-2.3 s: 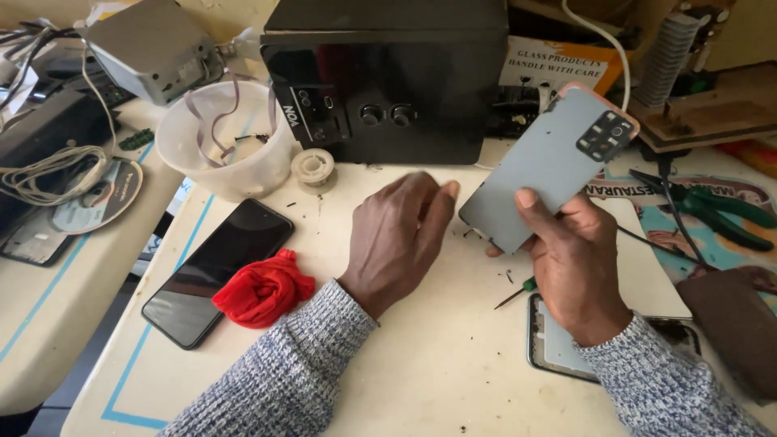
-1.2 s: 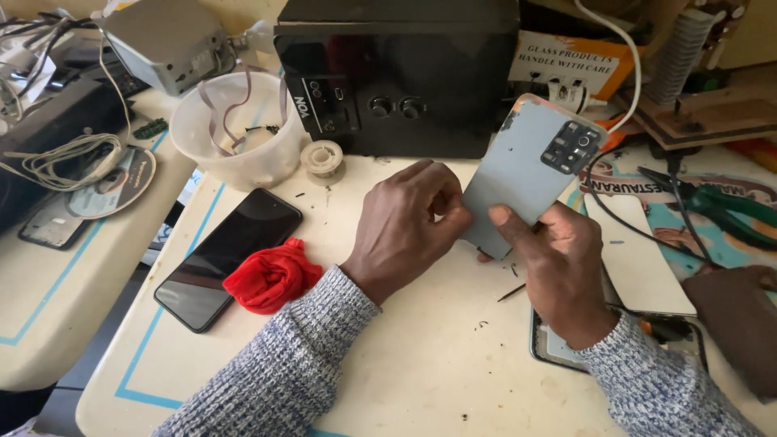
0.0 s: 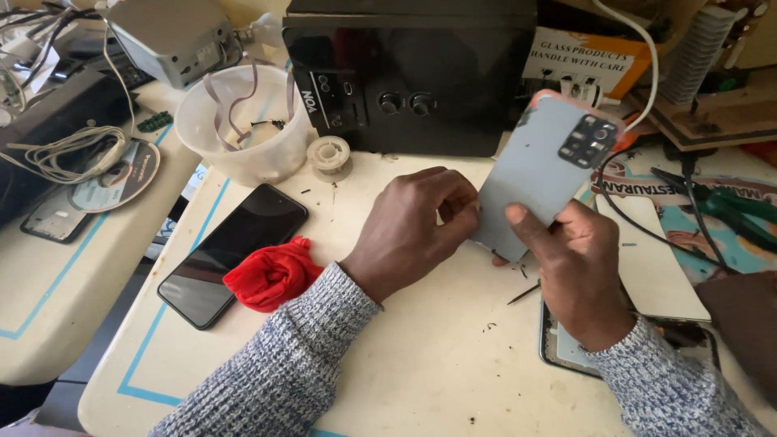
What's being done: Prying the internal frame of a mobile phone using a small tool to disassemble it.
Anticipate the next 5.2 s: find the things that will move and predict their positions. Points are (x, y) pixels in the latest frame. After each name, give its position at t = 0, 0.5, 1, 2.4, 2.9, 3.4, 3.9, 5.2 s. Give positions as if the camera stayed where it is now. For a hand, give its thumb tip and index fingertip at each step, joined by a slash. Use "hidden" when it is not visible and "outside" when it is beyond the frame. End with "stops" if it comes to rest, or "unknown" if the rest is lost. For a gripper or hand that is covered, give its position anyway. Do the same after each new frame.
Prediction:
grey-blue phone with camera module: (543, 176) (542, 175) (536, 180) (456, 170) (464, 177) (466, 176) (533, 186) (489, 157)
left hand: (471, 211)/(467, 216) (442, 190)/(434, 203) (464, 213)/(467, 215) (480, 183)/(472, 184) (510, 180)/(491, 196) (433, 148)/(418, 109) (472, 181)/(462, 139) (496, 214)/(489, 196)
right hand: (511, 209)/(502, 215) (512, 209)/(518, 238) (508, 212)/(505, 225) (491, 222)/(486, 215) (504, 216)/(495, 219) (508, 206)/(502, 208) (565, 186)/(559, 169) (522, 211)/(512, 211)

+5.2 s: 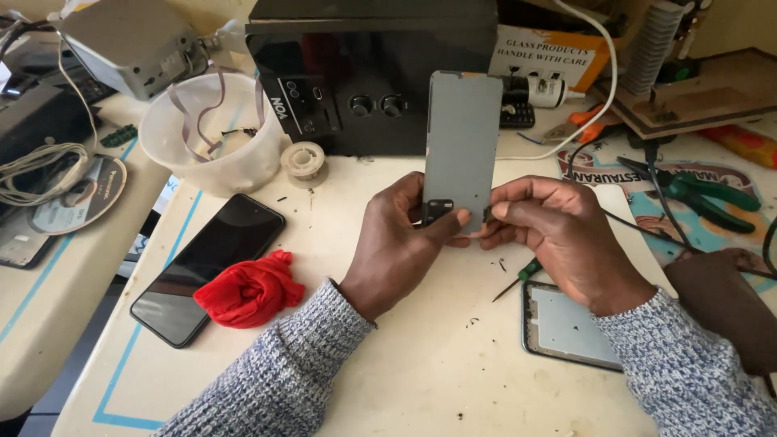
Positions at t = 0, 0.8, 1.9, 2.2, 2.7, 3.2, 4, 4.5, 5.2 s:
grey-blue phone with camera module: (461, 154) (459, 166) (453, 165) (477, 176) (464, 174) (460, 167) (464, 146) stops
left hand: (471, 211)/(464, 194) (474, 223)/(475, 232) (477, 226)/(472, 229) (476, 232)/(468, 236) (477, 231)/(472, 239) (473, 220)/(470, 220) (475, 201)/(468, 204) (475, 202)/(472, 206) (476, 208)/(472, 210)
right hand: (497, 206)/(487, 206) (493, 213)/(490, 211) (488, 211)/(483, 216) (491, 217)/(482, 226) (487, 214)/(484, 224) (483, 211)/(483, 213) (484, 192)/(483, 186) (484, 189)/(482, 189) (485, 193)/(485, 193)

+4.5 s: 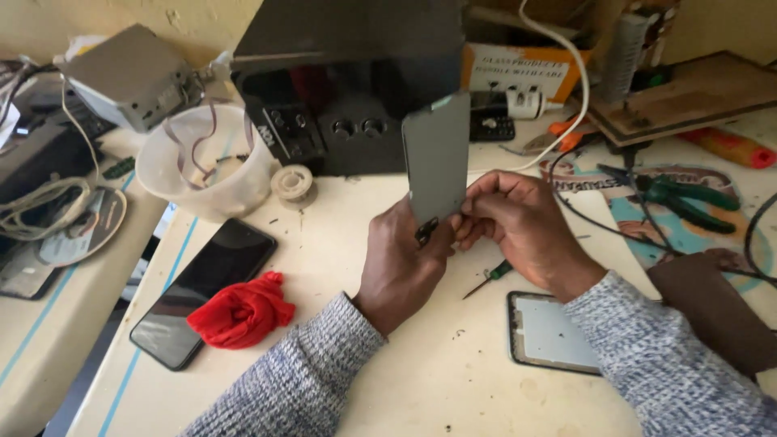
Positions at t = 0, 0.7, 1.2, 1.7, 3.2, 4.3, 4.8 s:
grey-blue phone with camera module: (437, 168) (441, 169) (405, 160) (451, 177) (463, 187) (416, 183) (428, 186)
left hand: (451, 217)/(449, 221) (453, 223)/(450, 225) (455, 211)/(452, 219) (463, 228)/(452, 246) (458, 235)/(455, 248) (449, 211)/(457, 226) (458, 243)/(457, 246)
right hand: (462, 204)/(461, 203) (463, 208)/(463, 208) (477, 213)/(472, 203) (475, 216)/(483, 214) (469, 221)/(470, 222) (475, 241)/(468, 239) (461, 239)/(472, 257)

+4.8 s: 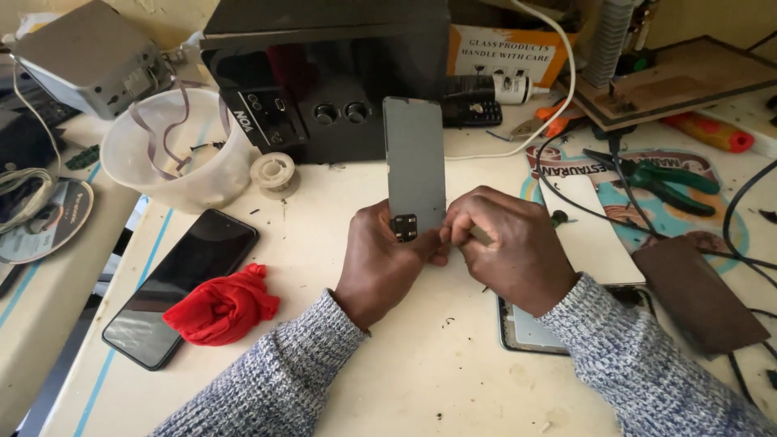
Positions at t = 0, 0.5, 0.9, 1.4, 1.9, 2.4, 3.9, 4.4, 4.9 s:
grey-blue phone with camera module: (415, 172) (419, 172) (418, 171) (416, 168) (411, 165) (428, 160) (410, 185) (396, 179) (374, 177)
left hand: (447, 231)/(446, 234) (448, 234)/(447, 236) (457, 230)/(451, 226) (470, 230)/(456, 221) (471, 224)/(451, 220) (455, 221)/(444, 214) (434, 216)/(437, 236) (433, 196)/(418, 234) (412, 177)/(413, 190)
right hand: (449, 227)/(461, 245) (455, 224)/(459, 248) (451, 221)/(459, 245) (461, 218)/(467, 240) (468, 208)/(475, 226) (457, 212)/(489, 212) (453, 210)/(494, 213) (459, 224)/(487, 222) (490, 202)/(485, 199)

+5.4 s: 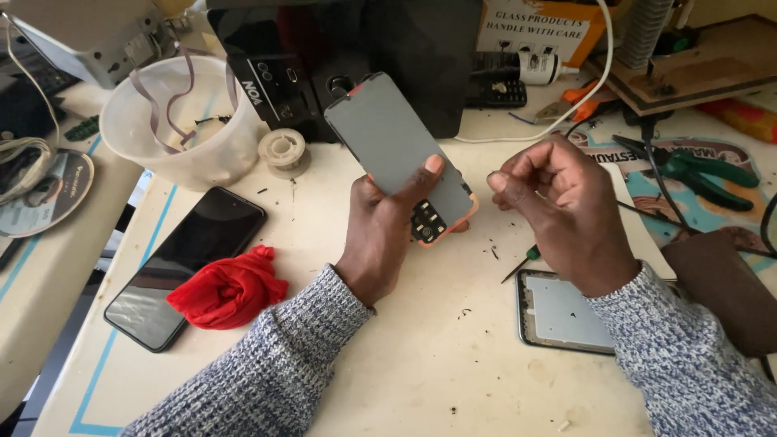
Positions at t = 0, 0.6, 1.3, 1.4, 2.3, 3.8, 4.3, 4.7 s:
grey-blue phone with camera module: (402, 158) (408, 156) (423, 162) (422, 164) (415, 163) (408, 161) stops
left hand: (442, 156)/(444, 182) (451, 160)/(451, 180) (461, 183)/(443, 216) (459, 181)/(452, 206) (449, 166)/(449, 201) (439, 166)/(429, 189) (439, 163)/(431, 196) (441, 160)/(416, 200)
right hand: (497, 178)/(514, 185) (500, 199)/(499, 202) (491, 219)/(488, 235) (478, 213)/(483, 243) (468, 215)/(462, 209) (467, 217)/(492, 223) (467, 208)/(483, 213) (465, 208)/(492, 214)

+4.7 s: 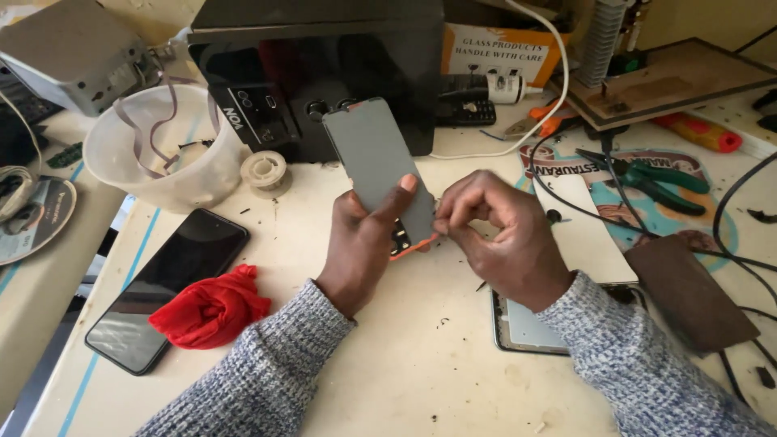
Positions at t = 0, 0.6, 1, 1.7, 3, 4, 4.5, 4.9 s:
grey-blue phone with camera module: (381, 177) (387, 178) (387, 175) (384, 170) (384, 168) (398, 192) (365, 181) (375, 183)
left hand: (412, 178)/(391, 216) (421, 182)/(401, 216) (420, 183)/(416, 214) (414, 177)/(413, 196) (417, 178)/(417, 203) (439, 200)/(435, 205) (400, 179)/(390, 214) (412, 182)/(407, 187)
right hand: (437, 222)/(461, 227) (457, 217)/(466, 232) (441, 210)/(470, 207) (441, 199)/(449, 219) (443, 217)/(440, 212) (457, 213)/(475, 216) (484, 203)/(500, 202) (474, 201)/(482, 192)

